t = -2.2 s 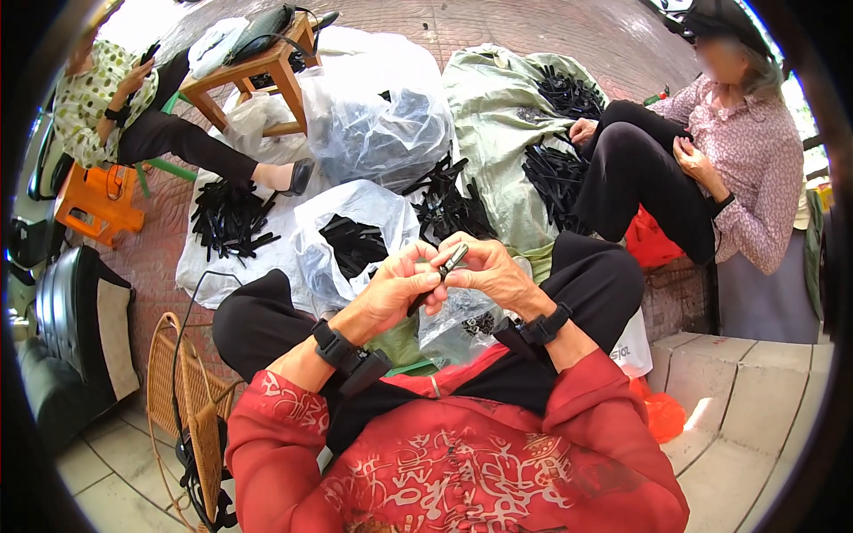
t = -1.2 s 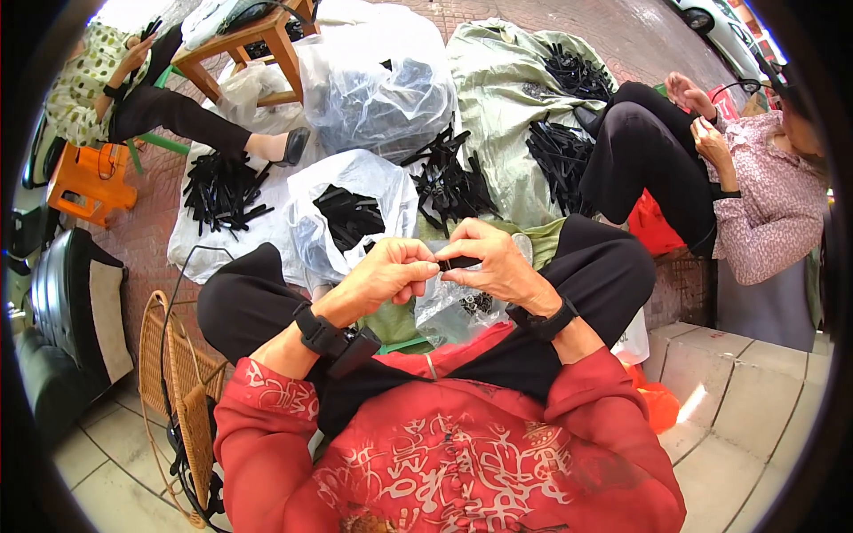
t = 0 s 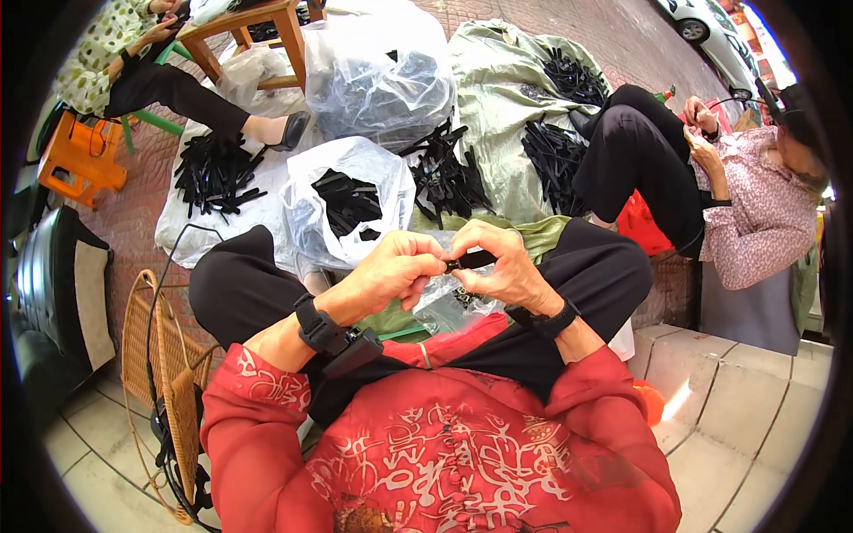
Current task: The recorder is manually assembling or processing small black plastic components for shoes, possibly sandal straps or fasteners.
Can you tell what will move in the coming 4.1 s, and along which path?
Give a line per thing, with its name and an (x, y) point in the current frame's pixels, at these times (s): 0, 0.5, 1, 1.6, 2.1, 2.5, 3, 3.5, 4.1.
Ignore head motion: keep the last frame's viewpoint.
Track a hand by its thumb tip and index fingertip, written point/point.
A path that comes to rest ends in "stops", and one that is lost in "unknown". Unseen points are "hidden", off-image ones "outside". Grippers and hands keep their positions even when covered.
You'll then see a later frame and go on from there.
black strap with metal buckle: (458, 263) (459, 262) (461, 271) (456, 272) (461, 272) (465, 273) (458, 273) (462, 282) (461, 288)
left hand: (440, 266)/(447, 269) (442, 266)/(451, 271) (447, 276)/(448, 275) (448, 275)/(447, 280) (445, 279)/(449, 279) (446, 280)/(453, 282) (437, 269)/(449, 276) (450, 281)/(449, 291) (454, 285)/(454, 293)
right hand: (463, 272)/(457, 257) (461, 273)/(460, 253) (461, 278)/(454, 262) (461, 282)/(453, 262) (462, 285)/(455, 264) (467, 286)/(464, 261) (467, 281)/(462, 262) (468, 290)/(459, 275) (469, 294)/(463, 281)

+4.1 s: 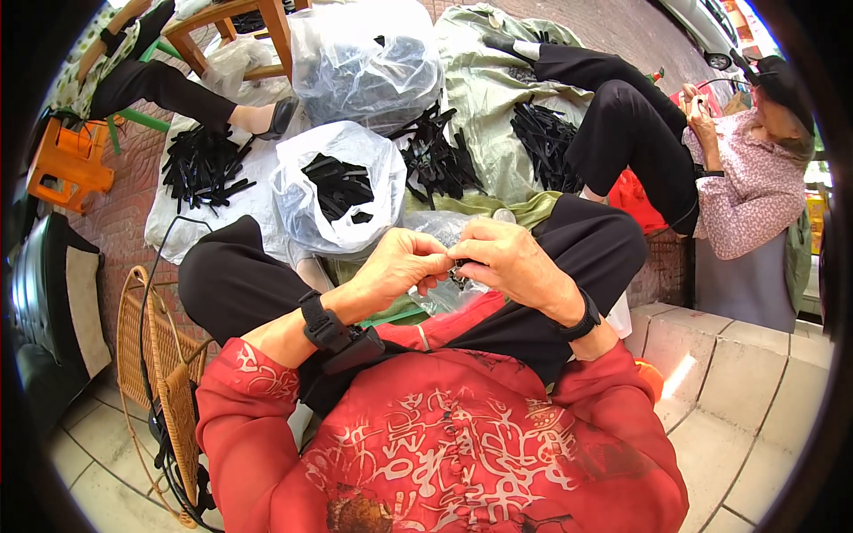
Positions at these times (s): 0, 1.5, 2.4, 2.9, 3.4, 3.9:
black strap with metal buckle: (458, 263) (463, 258) (459, 260) (466, 239) (450, 229) (456, 237)
left hand: (452, 260)/(452, 268) (454, 258)/(462, 253) (446, 250)/(453, 252) (458, 245)/(469, 232) (452, 233)/(448, 223) (455, 243)/(457, 259)
right hand: (467, 269)/(460, 255) (470, 256)/(469, 254) (460, 254)/(465, 254) (473, 240)/(476, 233) (463, 249)/(459, 237) (475, 245)/(477, 238)

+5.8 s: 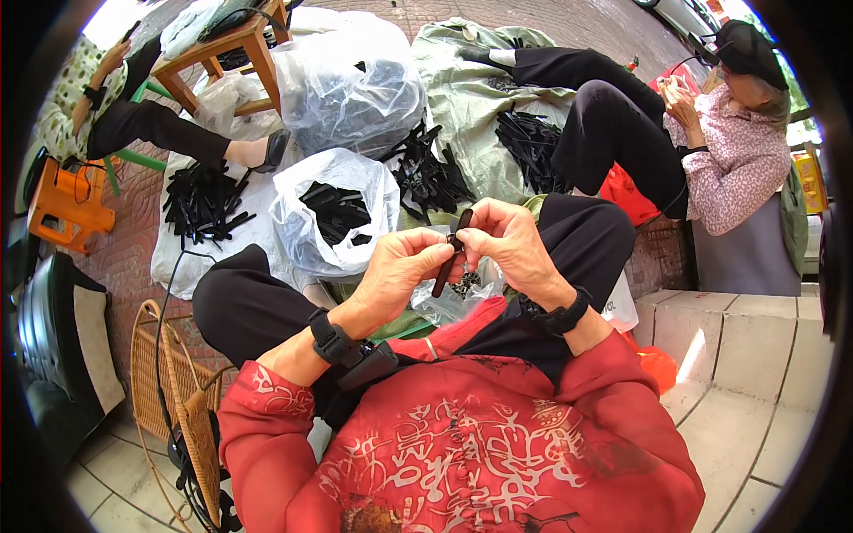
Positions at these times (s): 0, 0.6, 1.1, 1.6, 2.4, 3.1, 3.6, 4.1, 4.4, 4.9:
black strap with metal buckle: (453, 249) (450, 244) (455, 229) (453, 232) (447, 218) (441, 218) (440, 216) (439, 218) (445, 219) (447, 221)
left hand: (448, 245)/(455, 251) (438, 234)/(452, 241) (441, 239)/(445, 238) (437, 242)/(444, 240) (440, 226)/(443, 215) (439, 226)/(439, 216) (436, 226)/(436, 218) (438, 227)/(437, 220) (445, 231)/(440, 227) (445, 232)/(441, 228)
right hand: (463, 232)/(466, 233) (468, 227)/(468, 225) (468, 220)/(466, 221) (465, 221)/(460, 226) (464, 213)/(456, 210) (457, 207)/(464, 216) (456, 209)/(452, 209) (457, 212)/(445, 208) (467, 213)/(452, 212) (465, 215)/(454, 212)

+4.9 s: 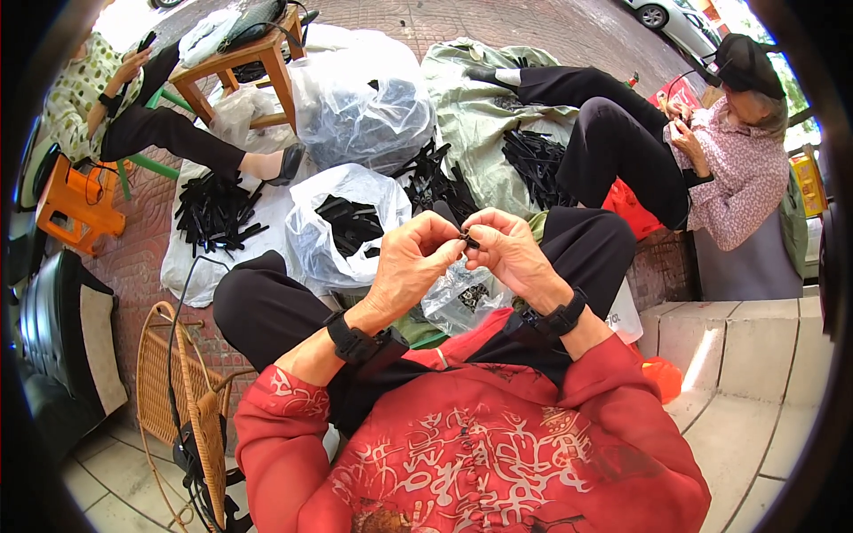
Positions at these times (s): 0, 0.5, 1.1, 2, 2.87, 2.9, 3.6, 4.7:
black strap with metal buckle: (461, 233) (460, 238) (457, 239) (465, 243) (476, 250) (476, 250) (467, 256) (480, 305)
left hand: (459, 243)/(455, 240) (457, 243)/(455, 244) (452, 241)/(451, 242) (457, 246)/(458, 243) (462, 254)/(465, 255) (463, 255)/(467, 256) (464, 264)/(471, 259) (471, 309)/(464, 326)
right hand: (478, 227)/(467, 225) (475, 233)/(463, 232) (474, 242)/(461, 233) (477, 225)/(461, 229) (483, 229)/(481, 239) (482, 230)/(482, 239) (484, 228)/(489, 235) (484, 320)/(478, 304)

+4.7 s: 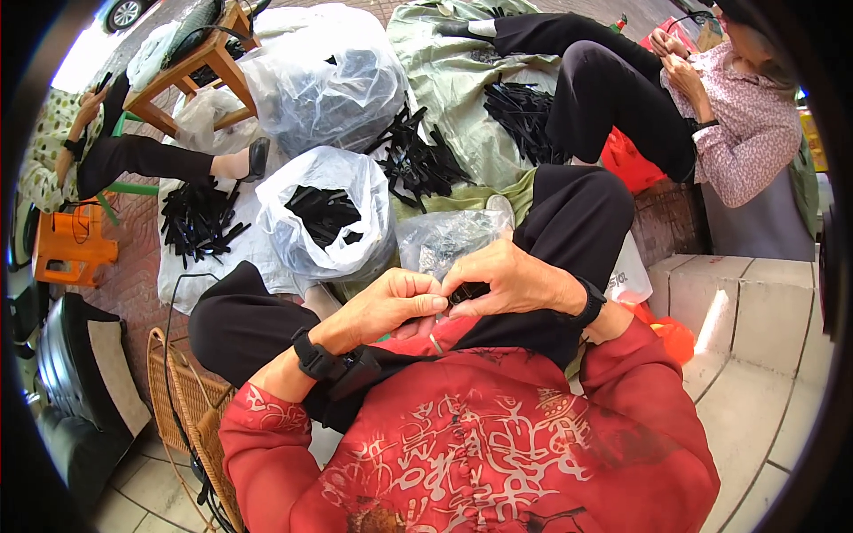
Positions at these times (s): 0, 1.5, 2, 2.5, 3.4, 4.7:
black strap with metal buckle: (454, 294) (447, 261) (445, 268) (440, 270) (437, 197) hidden
left hand: (445, 300)/(440, 318) (437, 288)/(449, 288) (441, 285)/(452, 286) (437, 278)/(445, 280) (372, 219)/(369, 216) (350, 252)/(343, 244)
right hand: (460, 312)/(451, 295) (477, 261)/(461, 253) (463, 251)/(458, 265) (445, 259)/(453, 272) (444, 196)/(443, 196) (450, 283)/(448, 258)

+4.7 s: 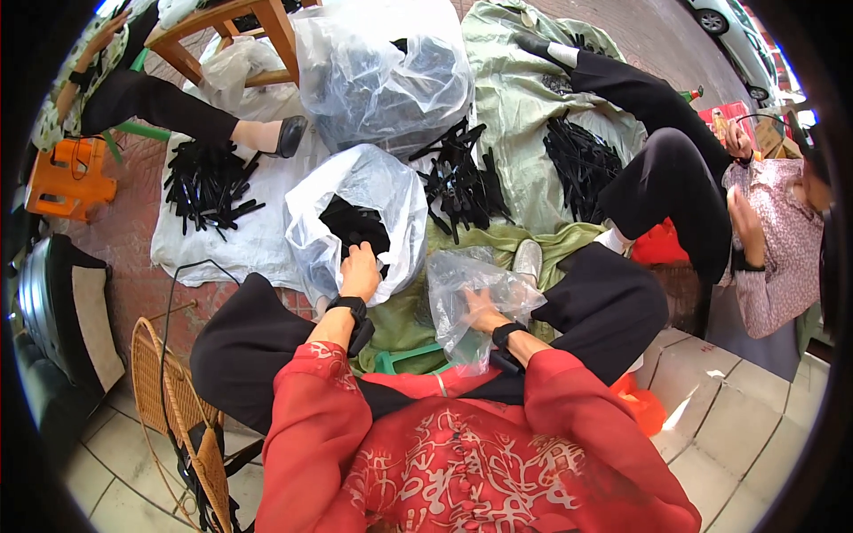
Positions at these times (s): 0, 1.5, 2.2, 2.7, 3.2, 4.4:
plain black strap: hidden (437, 274) (436, 341) (427, 323) (444, 322) (457, 337)
left hand: (372, 264)/(367, 253) (375, 269)/(383, 258) (415, 291)/(429, 281) (452, 288)/(453, 278) (459, 292)/(473, 291) (466, 329)/(468, 317)
right hand: (463, 316)/(467, 289) (468, 298)/(470, 292) (475, 292)/(474, 291) (505, 307)/(498, 306) (506, 317)/(500, 292) (518, 308)/(517, 298)

